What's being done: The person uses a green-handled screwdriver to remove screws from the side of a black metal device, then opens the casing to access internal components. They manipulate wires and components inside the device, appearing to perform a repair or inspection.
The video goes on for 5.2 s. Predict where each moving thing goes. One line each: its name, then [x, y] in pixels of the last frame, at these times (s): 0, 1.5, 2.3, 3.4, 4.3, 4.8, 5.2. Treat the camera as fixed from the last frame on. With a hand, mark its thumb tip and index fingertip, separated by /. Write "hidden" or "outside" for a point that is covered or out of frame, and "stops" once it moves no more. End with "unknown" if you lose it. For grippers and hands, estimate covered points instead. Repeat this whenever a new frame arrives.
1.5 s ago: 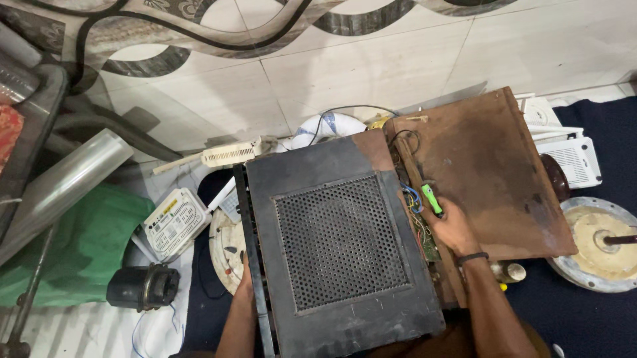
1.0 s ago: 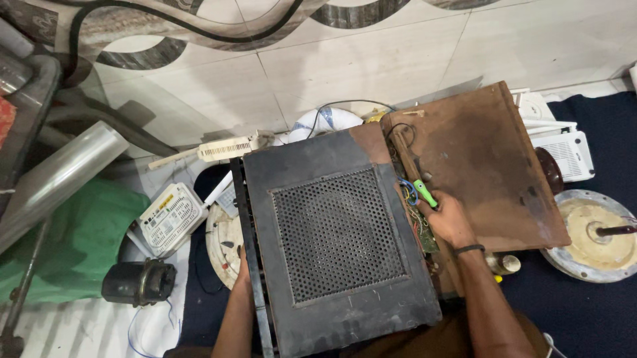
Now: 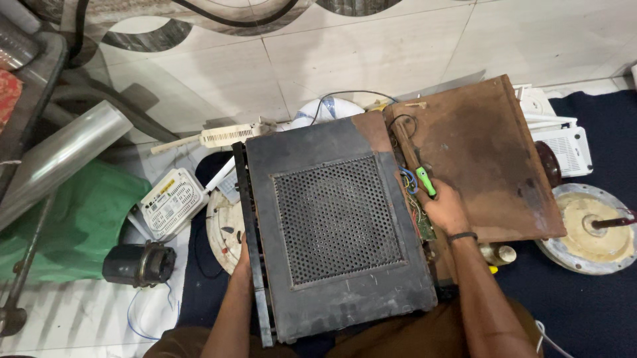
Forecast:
green-handled screwdriver: [426, 182] [428, 184] [430, 186] [412, 188] [396, 194] [395, 192] [402, 190]
narrow wooden panel with circuit board and transformer: [423, 206] [423, 209] [425, 210] [405, 210] [391, 198] stops
left hand: [254, 226]/[266, 229] [392, 198]/[382, 170] [419, 216]/[410, 184] [415, 214]/[387, 169] stops
right hand: [417, 191]/[423, 185] [420, 192]/[421, 183] [421, 199]/[421, 192] [408, 193]/[396, 193] [389, 200]/[377, 203] [383, 199]/[377, 192] [392, 196]/[385, 198]

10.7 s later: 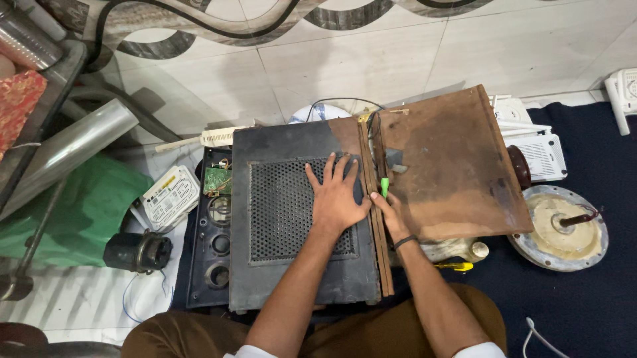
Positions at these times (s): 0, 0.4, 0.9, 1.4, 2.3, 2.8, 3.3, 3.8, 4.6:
green-handled screwdriver: [384, 187] [383, 186] [381, 186] [381, 187] [380, 183] [385, 183] [389, 180] [388, 182] [401, 173]
narrow wooden panel with circuit board and transformer: [376, 210] [376, 208] [376, 209] [376, 211] [375, 210] [377, 210] [381, 210] [382, 210] [392, 204]
left hand: [368, 198]/[352, 163] [368, 198]/[352, 162] [371, 198]/[353, 162] [374, 201]/[356, 163] [369, 202]/[354, 163] [354, 200]/[350, 162] [355, 198]/[360, 169] [358, 207]/[370, 202] [360, 203]/[368, 187]
right hand: [375, 194]/[370, 193] [375, 194]/[371, 193] [375, 195]/[370, 198] [374, 193]/[369, 198] [373, 192]/[365, 194] [376, 193]/[370, 192] [377, 190]/[372, 190] [376, 191]/[371, 192] [398, 180]/[384, 186]

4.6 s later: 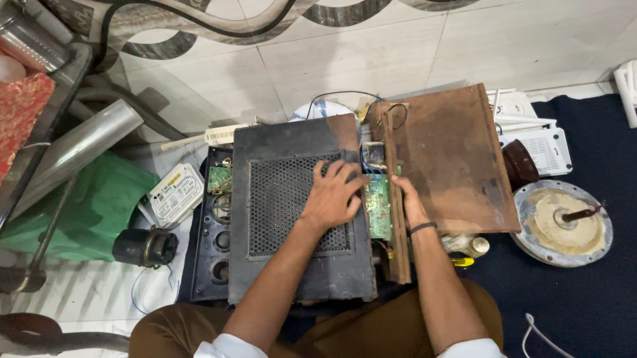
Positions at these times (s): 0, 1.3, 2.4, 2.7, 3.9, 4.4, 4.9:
green-handled screwdriver: [399, 170] hidden [430, 172] [427, 169] [436, 166] [408, 182] [409, 185]
left hand: [356, 200]/[364, 184] [369, 192]/[361, 167] [389, 229]/[391, 207] [392, 226]/[400, 200] [366, 195]/[377, 193] [375, 204]/[385, 190] [392, 214]/[389, 205]
right hand: [396, 177]/[383, 183] [423, 167]/[401, 170] [414, 178]/[422, 180] [418, 173]/[421, 170] [424, 162]/[408, 164] [392, 187]/[393, 182] [390, 190]/[392, 184]

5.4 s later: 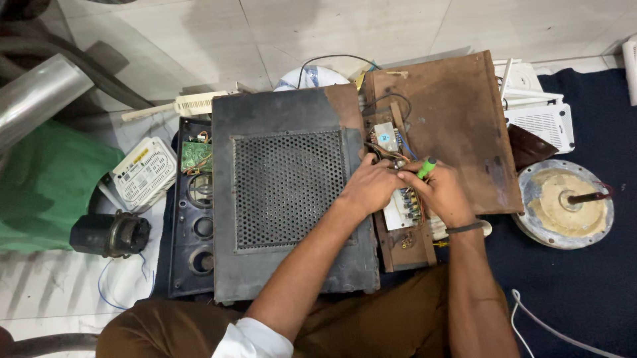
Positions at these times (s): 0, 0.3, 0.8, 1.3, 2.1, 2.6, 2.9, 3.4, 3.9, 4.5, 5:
green-handled screwdriver: [425, 170] [424, 170] [417, 170] [411, 173] stops
left hand: [387, 185]/[408, 187] [390, 191]/[409, 187] [374, 187]/[388, 185] [408, 187]/[418, 161] [405, 176]/[412, 160] [404, 177]/[413, 161] [405, 176]/[415, 160] [404, 176]/[415, 161] [405, 180]/[415, 168] stops
right hand: [402, 176]/[404, 167] [403, 175]/[399, 165] [397, 179]/[395, 166] [401, 183]/[396, 172] [400, 182]/[403, 175] [396, 181]/[399, 172] [397, 181]/[400, 174] [395, 183]/[402, 174] [401, 182]/[413, 181] [403, 187]/[413, 187] [402, 185]/[401, 179]

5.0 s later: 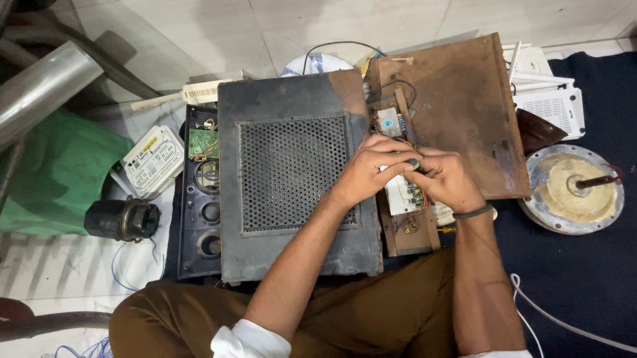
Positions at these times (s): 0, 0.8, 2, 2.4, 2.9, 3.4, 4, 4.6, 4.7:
left hand: [407, 170]/[414, 159] [408, 171]/[418, 160] [408, 170]/[417, 157] [404, 162]/[404, 132] [403, 173]/[412, 143] [409, 176]/[410, 151] [405, 165]/[407, 129] [399, 162]/[405, 138] [399, 161]/[406, 138]
right hand: [404, 173]/[404, 167] [406, 173]/[406, 163] [408, 171]/[402, 160] [396, 156]/[391, 164] [404, 143]/[401, 168] [404, 146]/[408, 173] [420, 142]/[414, 161] [420, 136]/[414, 153] [423, 133]/[415, 153]

